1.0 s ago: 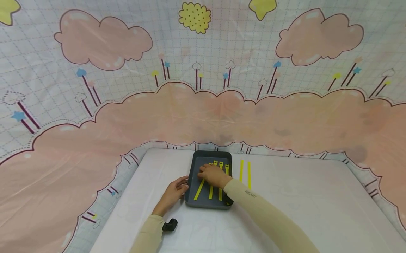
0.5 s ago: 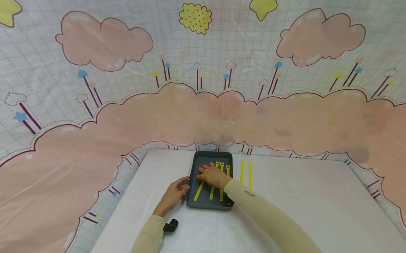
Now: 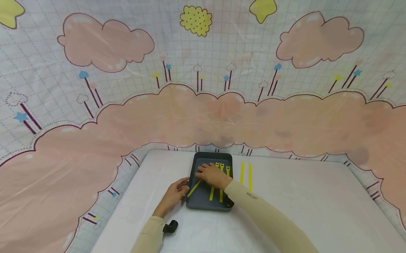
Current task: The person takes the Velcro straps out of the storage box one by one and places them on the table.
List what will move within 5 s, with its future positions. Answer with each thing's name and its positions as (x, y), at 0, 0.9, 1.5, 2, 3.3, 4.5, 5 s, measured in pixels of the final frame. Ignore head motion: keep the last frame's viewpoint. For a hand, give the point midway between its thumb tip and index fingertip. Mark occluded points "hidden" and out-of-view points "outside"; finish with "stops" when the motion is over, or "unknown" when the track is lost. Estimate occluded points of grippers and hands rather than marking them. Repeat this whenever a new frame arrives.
yellow Velcro strap: (200, 180) (207, 169) (212, 167) (219, 167) (247, 171) (261, 181) (260, 179)
right hand: (194, 178) (201, 169) (206, 167) (215, 165) (241, 170) (257, 178) (256, 177)

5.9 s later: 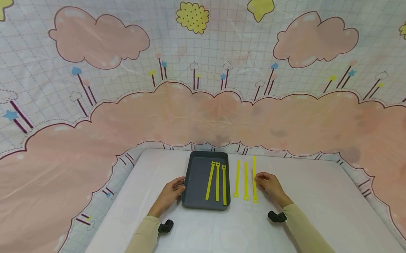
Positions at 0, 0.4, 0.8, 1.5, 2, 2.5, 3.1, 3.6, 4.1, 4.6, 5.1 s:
right hand: (251, 177) (250, 179) (251, 177) (252, 176) (250, 171) (247, 172) (238, 174) (229, 177) (221, 184) (213, 185) (208, 183)

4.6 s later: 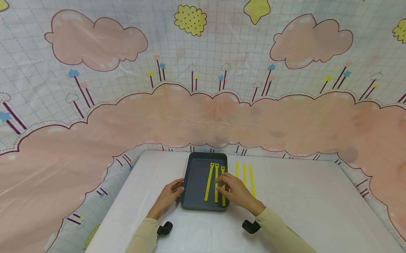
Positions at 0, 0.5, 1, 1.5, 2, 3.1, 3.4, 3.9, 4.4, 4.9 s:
right hand: (212, 186) (206, 184) (206, 183) (204, 182) (203, 182) (199, 184) (198, 184) (197, 185) (198, 183) (200, 179)

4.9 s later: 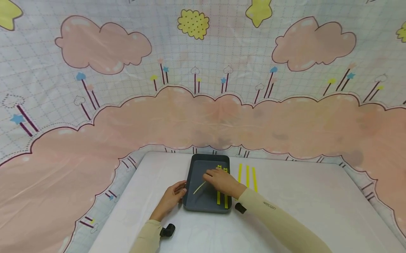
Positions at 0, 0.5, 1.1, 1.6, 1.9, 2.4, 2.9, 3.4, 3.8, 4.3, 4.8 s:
yellow Velcro strap: (207, 181) (214, 174) (220, 173) (225, 175) (228, 177) (237, 178) (246, 179) (258, 181) (263, 182) stops
right hand: (202, 180) (208, 174) (214, 169) (220, 169) (223, 170) (234, 173) (244, 174) (255, 175) (261, 176) stops

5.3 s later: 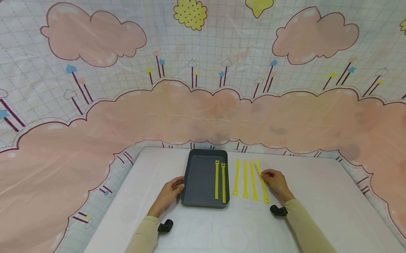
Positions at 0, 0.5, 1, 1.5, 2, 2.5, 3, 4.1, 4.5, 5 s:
right hand: (257, 175) (258, 174) (259, 173) (254, 170) (245, 171) (241, 172) (233, 174) (217, 178) (214, 181) (212, 183)

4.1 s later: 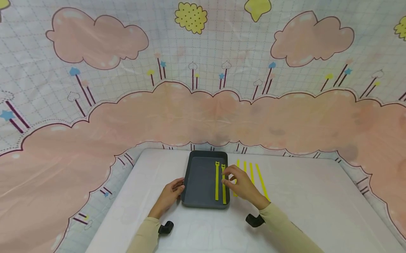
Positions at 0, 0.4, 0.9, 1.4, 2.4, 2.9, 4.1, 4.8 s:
yellow Velcro strap: (217, 181) (217, 181) (217, 181) (217, 181) (217, 182) (217, 180) (209, 183) (209, 183)
right hand: (217, 179) (214, 182) (212, 183) (212, 182) (209, 179) (210, 180) (202, 182) (201, 181)

